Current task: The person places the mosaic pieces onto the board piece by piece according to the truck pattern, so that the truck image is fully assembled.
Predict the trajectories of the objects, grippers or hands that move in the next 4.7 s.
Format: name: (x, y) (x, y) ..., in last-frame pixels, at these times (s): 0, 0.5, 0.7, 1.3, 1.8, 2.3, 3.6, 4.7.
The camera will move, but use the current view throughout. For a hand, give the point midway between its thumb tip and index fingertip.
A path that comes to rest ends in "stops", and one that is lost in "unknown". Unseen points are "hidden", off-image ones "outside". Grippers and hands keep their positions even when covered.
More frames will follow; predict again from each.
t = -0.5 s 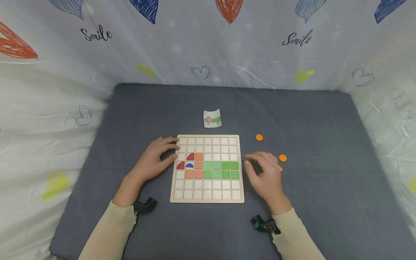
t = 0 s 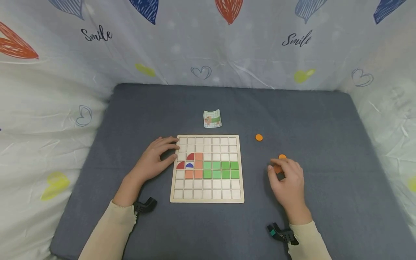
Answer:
salmon square tile: (278, 169) (277, 169) (277, 169) (274, 170) (265, 163) (245, 158) (180, 174) (180, 175)
right hand: (269, 164) (275, 169) (275, 169) (272, 169) (262, 162) (242, 157) (176, 174) (176, 175)

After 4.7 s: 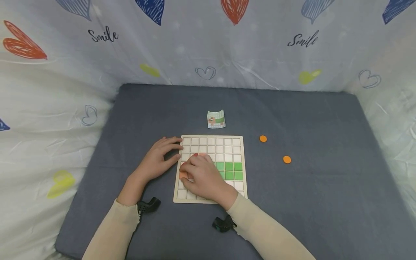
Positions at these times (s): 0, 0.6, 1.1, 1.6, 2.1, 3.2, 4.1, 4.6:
orange round tile: (263, 139) (263, 139) (263, 139) (263, 139) (263, 139) (264, 138) (232, 146) (205, 166)
right hand: (179, 175) (180, 175) (196, 160) (234, 137) (257, 134) (263, 138) (228, 146) (201, 167)

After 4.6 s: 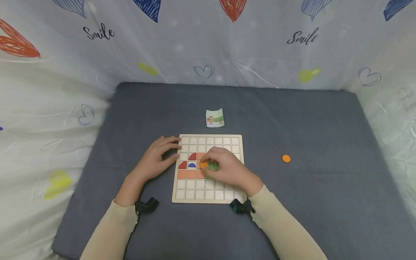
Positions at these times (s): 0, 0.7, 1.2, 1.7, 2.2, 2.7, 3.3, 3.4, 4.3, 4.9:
orange round tile: (204, 165) (191, 182) stops
right hand: (200, 167) (187, 183) (186, 185) (186, 185) (187, 183) (205, 164) (261, 151) (270, 152) (287, 158) (285, 158)

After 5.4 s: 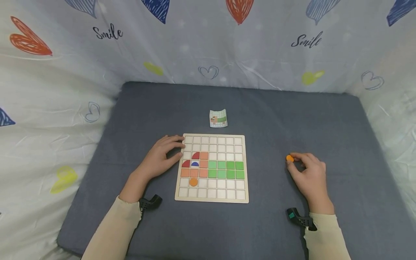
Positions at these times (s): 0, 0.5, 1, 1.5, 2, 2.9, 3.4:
orange round tile: (290, 158) (277, 159) (255, 165) (234, 180) (232, 184) (231, 182) hidden
right hand: (288, 158) (276, 160) (253, 166) (232, 181) (229, 185) (226, 183) (206, 179)

